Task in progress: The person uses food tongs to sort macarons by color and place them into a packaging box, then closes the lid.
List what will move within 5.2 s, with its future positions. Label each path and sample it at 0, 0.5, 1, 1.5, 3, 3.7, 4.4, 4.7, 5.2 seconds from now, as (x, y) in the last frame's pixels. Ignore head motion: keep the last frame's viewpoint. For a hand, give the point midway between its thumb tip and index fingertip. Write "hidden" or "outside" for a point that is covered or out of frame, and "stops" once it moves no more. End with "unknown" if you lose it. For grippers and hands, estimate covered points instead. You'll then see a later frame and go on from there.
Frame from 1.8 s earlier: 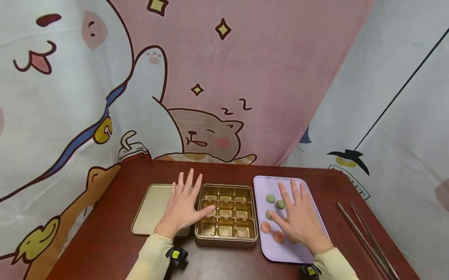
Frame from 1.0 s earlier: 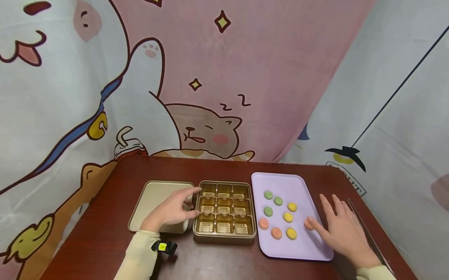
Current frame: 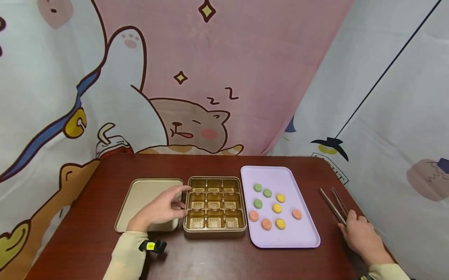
metal food tongs: (342, 214) (344, 214) (343, 211) (325, 211) (304, 213) (298, 206) (279, 206) (264, 207) (235, 217)
yellow macaron: (281, 198) (281, 198) (281, 198) (281, 198) (281, 197) (276, 188) (255, 190) (239, 193) (211, 208)
right hand: (353, 225) (357, 227) (354, 220) (336, 216) (314, 221) (309, 216) (291, 215) (277, 216) (251, 223)

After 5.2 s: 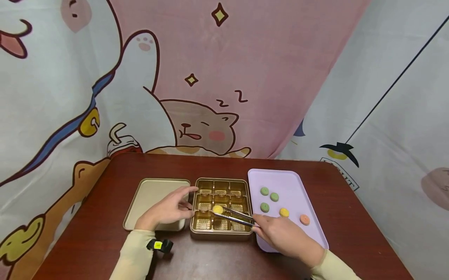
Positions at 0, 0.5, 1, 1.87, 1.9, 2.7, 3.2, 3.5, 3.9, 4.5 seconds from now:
metal food tongs: (243, 219) (231, 226) (233, 225) (268, 214) (270, 215) (298, 218) (308, 224) stops
yellow macaron: (217, 209) (203, 220) (203, 226) stops
right hand: (258, 226) (247, 230) (248, 231) (279, 223) (281, 223) (309, 226) (319, 233) (321, 234) stops

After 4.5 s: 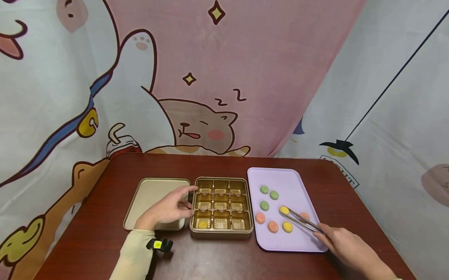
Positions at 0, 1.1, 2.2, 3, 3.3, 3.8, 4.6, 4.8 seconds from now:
metal food tongs: (309, 225) (305, 217) (274, 210) (245, 203) (237, 203) (231, 204) (261, 198) (273, 199)
yellow macaron: (284, 210) (280, 200) (248, 196) (221, 194) (213, 195) (206, 199) (203, 206) (203, 206)
right hand: (320, 235) (316, 229) (285, 217) (259, 214) (251, 209) (246, 213) (271, 208) (283, 208)

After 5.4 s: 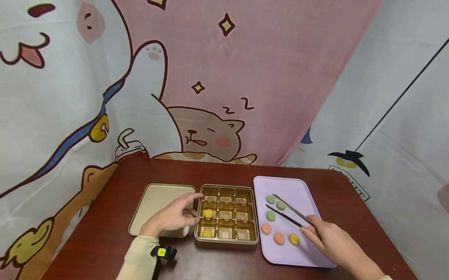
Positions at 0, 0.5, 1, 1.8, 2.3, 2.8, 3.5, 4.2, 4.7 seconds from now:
metal food tongs: (297, 218) (308, 231) (315, 243) (321, 250) (320, 250) (319, 246) (313, 239) (289, 224) (268, 213)
yellow macaron: (294, 239) (294, 239) (294, 239) (294, 238) (294, 238) (293, 233) (287, 223) (264, 209) (243, 200)
right hand: (308, 229) (319, 240) (328, 254) (334, 260) (336, 264) (332, 258) (326, 251) (300, 231) (278, 219)

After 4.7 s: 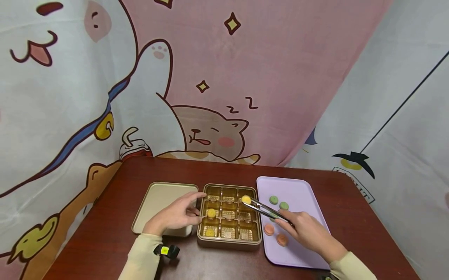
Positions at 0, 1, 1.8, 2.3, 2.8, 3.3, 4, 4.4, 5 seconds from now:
metal food tongs: (271, 213) (241, 198) (252, 197) (281, 202) (303, 210) (307, 219) stops
yellow macaron: (246, 200) (218, 188) (212, 197) stops
right hand: (281, 220) (254, 207) (265, 207) (293, 214) (315, 224) (319, 231) stops

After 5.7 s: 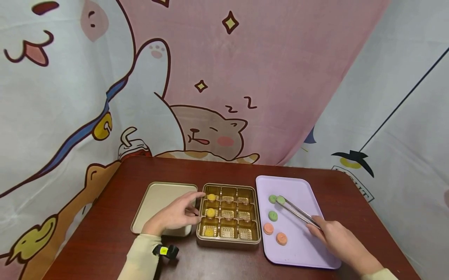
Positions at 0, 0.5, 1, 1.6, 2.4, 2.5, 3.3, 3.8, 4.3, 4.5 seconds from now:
metal food tongs: (304, 216) (295, 218) (276, 223) (258, 234) (256, 234) (256, 234) (272, 226) (288, 221) (295, 224) (297, 226)
green macaron: (281, 200) (270, 201) (251, 209) (232, 223) (227, 233) stops
right hand: (315, 229) (305, 227) (289, 236) (272, 240) (271, 240) (271, 240) (285, 236) (299, 231) (305, 236) (308, 238)

